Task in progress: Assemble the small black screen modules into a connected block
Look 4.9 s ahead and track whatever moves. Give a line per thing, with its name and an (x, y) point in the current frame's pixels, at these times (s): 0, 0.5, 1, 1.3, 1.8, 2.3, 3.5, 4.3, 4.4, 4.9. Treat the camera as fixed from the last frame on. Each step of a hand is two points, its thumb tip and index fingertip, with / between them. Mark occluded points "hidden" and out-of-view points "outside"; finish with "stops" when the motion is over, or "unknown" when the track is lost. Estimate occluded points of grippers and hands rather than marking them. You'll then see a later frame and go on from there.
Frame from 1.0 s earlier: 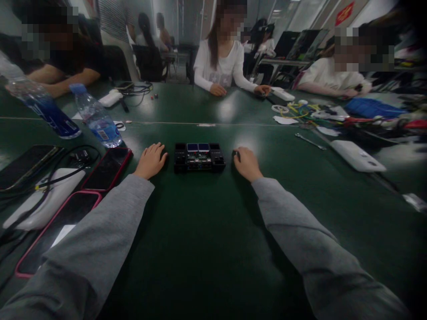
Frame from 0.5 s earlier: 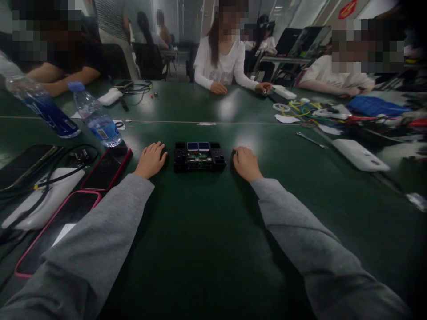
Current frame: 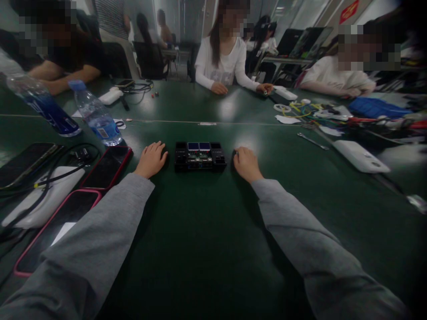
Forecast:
right hand: (236, 156)/(235, 150) (223, 156)/(218, 149) (214, 160)/(211, 150) (216, 160)/(213, 150) (217, 160)/(213, 151) (209, 165)/(209, 154) (208, 160)/(208, 159) (253, 126)/(245, 125) (244, 132)/(238, 123) (213, 172)/(216, 143)

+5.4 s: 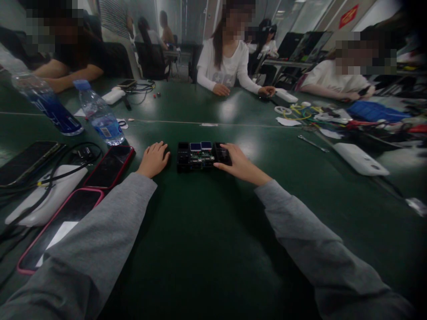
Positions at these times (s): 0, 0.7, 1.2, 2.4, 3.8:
black plastic module case: (222, 155) (224, 152) (229, 148) hidden hidden
green circuit board with screen: (207, 155) (207, 155) (207, 155) (207, 155) (217, 151)
right hand: (216, 165)/(219, 146) (231, 148)/(235, 142) (236, 148)/(236, 145) (355, 193)/(397, 170) (220, 157)/(220, 151)

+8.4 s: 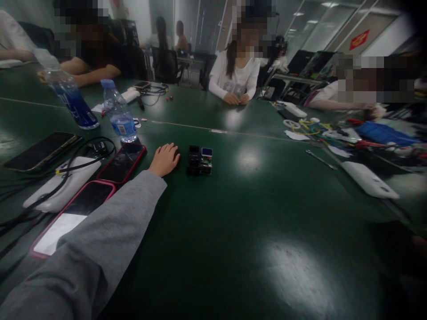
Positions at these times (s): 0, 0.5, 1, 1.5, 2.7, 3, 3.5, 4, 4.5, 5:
green circuit board with screen: (207, 161) (207, 161) (207, 161) (207, 161) (207, 160) (208, 160) (210, 162) (213, 164) (217, 163) (221, 163)

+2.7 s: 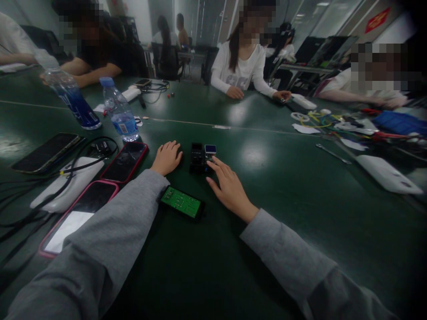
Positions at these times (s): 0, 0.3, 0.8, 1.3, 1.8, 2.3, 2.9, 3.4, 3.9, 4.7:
green circuit board with screen: (210, 157) (211, 157) (213, 159) (216, 161) (221, 160) (224, 160) (228, 157) (228, 157) (227, 156) (219, 158)
right hand: (210, 178)/(208, 163) (210, 178)/(207, 163) (213, 176)/(212, 165) (219, 173)/(220, 167) (227, 166)/(228, 161) (220, 170)/(230, 160) (237, 162)/(236, 159) (235, 162)/(236, 158) (229, 163)/(232, 157) (229, 172)/(222, 160)

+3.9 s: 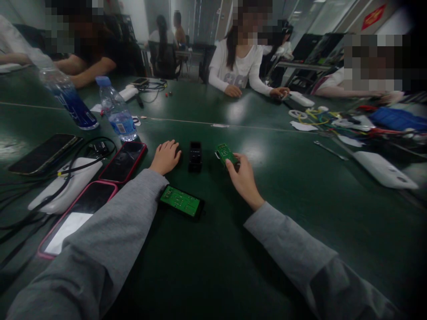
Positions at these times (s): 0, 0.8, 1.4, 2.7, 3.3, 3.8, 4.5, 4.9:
green circuit board with screen: (225, 155) (219, 157) (215, 159) (218, 156) stops
right hand: (228, 161)/(231, 155) (228, 170)/(221, 159) (216, 175)/(211, 163) (217, 172)/(214, 161) (224, 168)/(224, 158) (223, 166)/(228, 156) (229, 166)/(231, 155) (228, 163)/(228, 154)

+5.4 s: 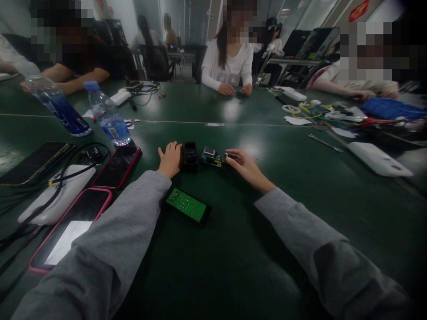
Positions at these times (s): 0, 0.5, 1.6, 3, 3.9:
green circuit board with screen: (213, 157) (218, 157) (226, 154) (229, 155) hidden
black plastic module case: (190, 156) (190, 156) (192, 157) (207, 160) (205, 161)
left hand: (178, 162)/(183, 146) (177, 162)/(182, 146) (181, 158)/(187, 143) (192, 159)/(199, 154) (191, 158)/(200, 149)
right hand: (227, 160)/(226, 152) (229, 157)/(227, 153) (233, 155)/(237, 144) (226, 161)/(228, 151) unknown

